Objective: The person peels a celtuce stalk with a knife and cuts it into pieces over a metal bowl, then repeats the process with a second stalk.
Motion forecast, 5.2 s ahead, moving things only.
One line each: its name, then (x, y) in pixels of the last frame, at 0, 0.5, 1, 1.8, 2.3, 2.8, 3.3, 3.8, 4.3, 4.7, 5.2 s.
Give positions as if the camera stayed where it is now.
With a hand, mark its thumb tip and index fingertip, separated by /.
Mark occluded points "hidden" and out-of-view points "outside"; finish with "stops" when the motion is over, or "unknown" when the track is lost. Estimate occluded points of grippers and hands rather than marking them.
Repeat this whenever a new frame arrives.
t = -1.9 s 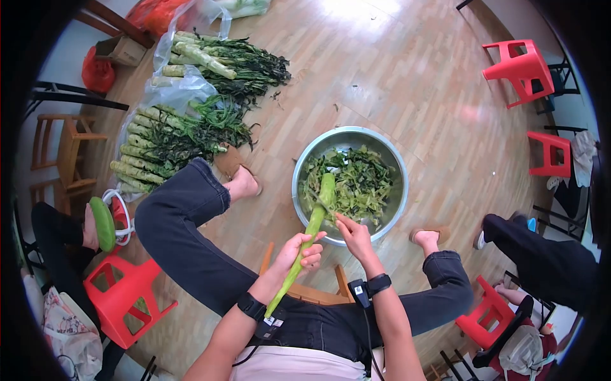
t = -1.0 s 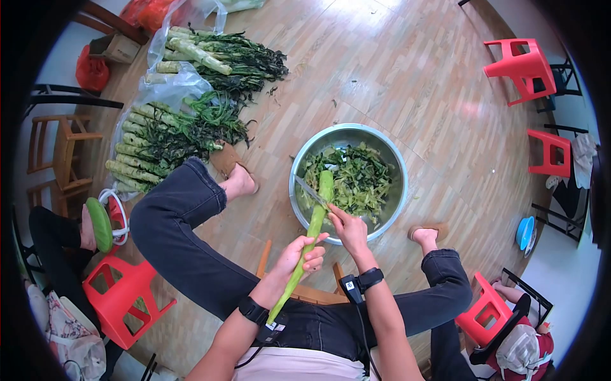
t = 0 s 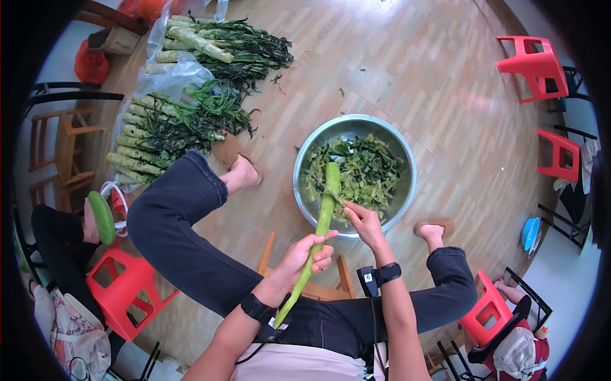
peeled green celtuce stalk: (317, 243) (318, 243) (331, 252) (351, 267) (344, 261) (345, 261) (342, 258) (343, 256) (340, 259) (336, 255) (336, 254)
kitchen knife: (339, 201) (340, 199) (369, 229) (370, 253) (369, 268) (375, 257) (368, 268) (396, 262) (360, 238) (388, 265) (367, 261)
left hand: (321, 238)/(338, 236) (323, 239)/(340, 236) (336, 241)/(348, 242) (359, 267)/(372, 259) (353, 260)/(366, 247) (352, 260)/(368, 243) (348, 254)/(365, 237) (350, 250)/(362, 236) (343, 252)/(348, 250) (342, 243)/(357, 229) (341, 244)/(359, 232)
right hand: (346, 210)/(344, 200) (347, 207)/(347, 200) (375, 226)/(363, 233) (376, 261)/(355, 264) (376, 278)/(360, 290) (382, 269)/(360, 273) (372, 282)/(355, 286) (386, 272)/(381, 267) (360, 266)/(368, 257) (393, 288)/(398, 281) (367, 284)/(374, 276)

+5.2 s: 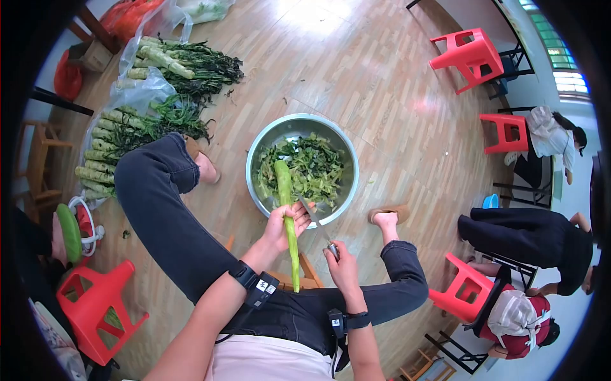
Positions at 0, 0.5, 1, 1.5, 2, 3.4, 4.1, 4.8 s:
peeled green celtuce stalk: (289, 224) (291, 224) (292, 225) (291, 226) (299, 228) (296, 209) (303, 210) (310, 217)
kitchen knife: (321, 231) (320, 235) (329, 234) (341, 231) (341, 231) (301, 218) (301, 225) (304, 228)
left hand: (292, 211)/(308, 202) (294, 212)/(307, 201) (297, 217)/(309, 206) (298, 217)/(310, 207) (307, 218)/(315, 213) (295, 228)/(298, 220) (303, 237)/(311, 220) (309, 246)/(315, 234)
right hand: (325, 253)/(331, 246) (324, 256)/(323, 256) (329, 250)/(329, 255) (341, 248)/(340, 251) (342, 244)/(336, 247) (319, 240)/(321, 232) (316, 247)/(322, 236) (318, 249)/(322, 240)

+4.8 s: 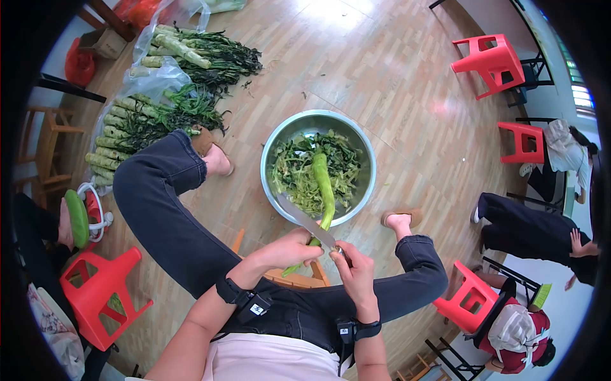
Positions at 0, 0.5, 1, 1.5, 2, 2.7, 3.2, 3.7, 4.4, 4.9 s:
peeled green celtuce stalk: (326, 221) (327, 222) (327, 221) (326, 220) (324, 220) (312, 218) (307, 225) stops
kitchen knife: (318, 231) (315, 233) (317, 226) (320, 219) (320, 218) (334, 228) (313, 227) (313, 227) (313, 227) (317, 218)
left hand: (322, 252)/(329, 239) (323, 254)/(331, 239) (322, 255)/(329, 248) (323, 252)/(332, 236) (321, 247)/(332, 232) (319, 228)/(319, 232) (313, 234)/(315, 231) (315, 241)/(315, 242) (314, 242)/(314, 241) (316, 243)/(318, 233)

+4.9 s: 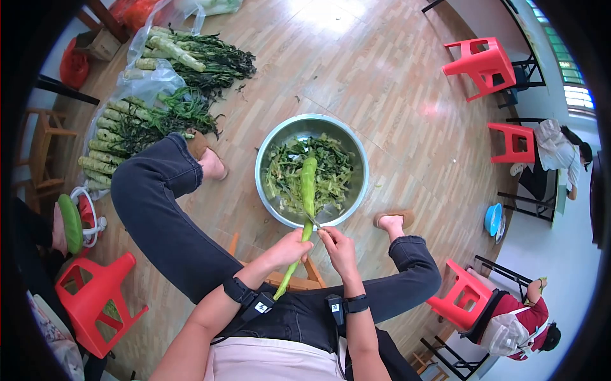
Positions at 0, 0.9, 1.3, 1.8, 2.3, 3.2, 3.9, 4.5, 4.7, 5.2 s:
peeled green celtuce stalk: (307, 229) (310, 229) (309, 229) (311, 228) (310, 226) (319, 203) (302, 219) (294, 209) (300, 214) (307, 214)
kitchen knife: (313, 221) (311, 228) (309, 228) (311, 225) (308, 206) (335, 183) (301, 207) (301, 188) (305, 191) (308, 193)
left hand: (312, 245)/(314, 236) (316, 246)/(316, 242) (312, 248)/(311, 245) (316, 246)/(314, 239) (315, 245)/(313, 234) (317, 199)/(324, 205) (292, 226)/(291, 238) (285, 216)/(282, 230) (293, 220)/(289, 234) (302, 225)/(299, 240)
right hand: (320, 234)/(323, 231) (327, 239)/(328, 237) (322, 241)/(328, 238) (325, 237)/(327, 235) (320, 218)/(323, 217) (345, 202)/(343, 202) (311, 230)/(310, 226) (307, 206)/(309, 206) (314, 206)/(314, 207) (318, 207)/(318, 210)

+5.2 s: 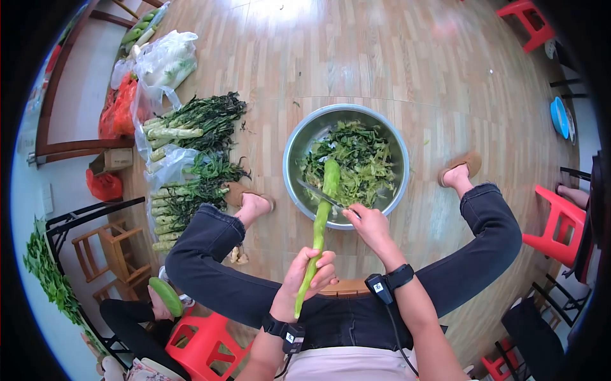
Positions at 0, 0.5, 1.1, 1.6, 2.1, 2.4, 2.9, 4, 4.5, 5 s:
peeled green celtuce stalk: (318, 236) (323, 237) (332, 232) (326, 244) (314, 259) (312, 257) (315, 253) (308, 270) (304, 269) (322, 270)
kitchen knife: (331, 201) (325, 205) (347, 189) (343, 220) (332, 226) (333, 216) (345, 205) (328, 235) (316, 232) (328, 227)
left hand: (317, 249)/(316, 266) (324, 252)/(324, 268) (334, 254)/(333, 270) (324, 250)/(321, 265) (312, 263)/(310, 279) (307, 261)/(305, 279) (308, 260)/(305, 277) (303, 279)/(322, 277) (306, 280)/(324, 278) (326, 292)/(340, 290)
right hand: (345, 213)/(351, 212) (338, 218)/(346, 214) (353, 197)/(356, 198) (353, 233)/(354, 227) (342, 238)/(345, 235) (342, 228)/(344, 226) (350, 213)/(353, 215) (340, 244)/(342, 240) (328, 241)/(338, 236) (342, 235)/(352, 230)

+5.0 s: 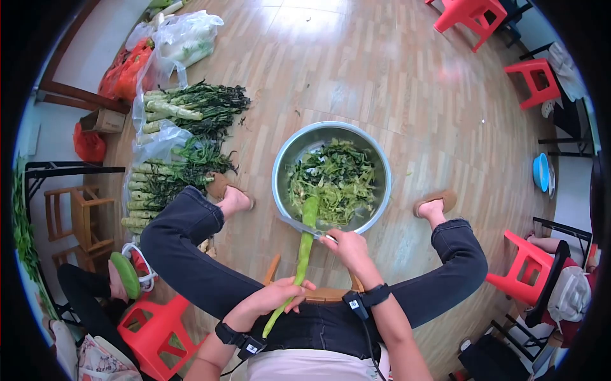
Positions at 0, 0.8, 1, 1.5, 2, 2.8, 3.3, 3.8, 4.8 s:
peeled green celtuce stalk: (302, 269) (300, 264) (299, 263) (290, 264) (289, 267) (288, 262) (289, 258) (285, 254) (292, 257)
kitchen knife: (310, 231) (308, 229) (308, 223) (318, 217) (304, 237) (307, 220) (308, 215) (310, 206) (319, 202)
left hand: (303, 290)/(316, 290) (298, 288)/(312, 288) (296, 288)/(311, 287) (288, 287)/(303, 285) (292, 279)/(309, 278) (289, 274)/(307, 273) (288, 273)/(306, 272) (284, 270)/(301, 270) (294, 268)/(311, 266)
right hand: (322, 240)/(332, 238) (318, 239)/(324, 238) (318, 235)/(324, 234) (324, 222)/(328, 224) (316, 250)/(319, 246) (317, 232)/(321, 231) (318, 227)/(321, 228) (315, 215)/(318, 218) (322, 211)/(321, 220)

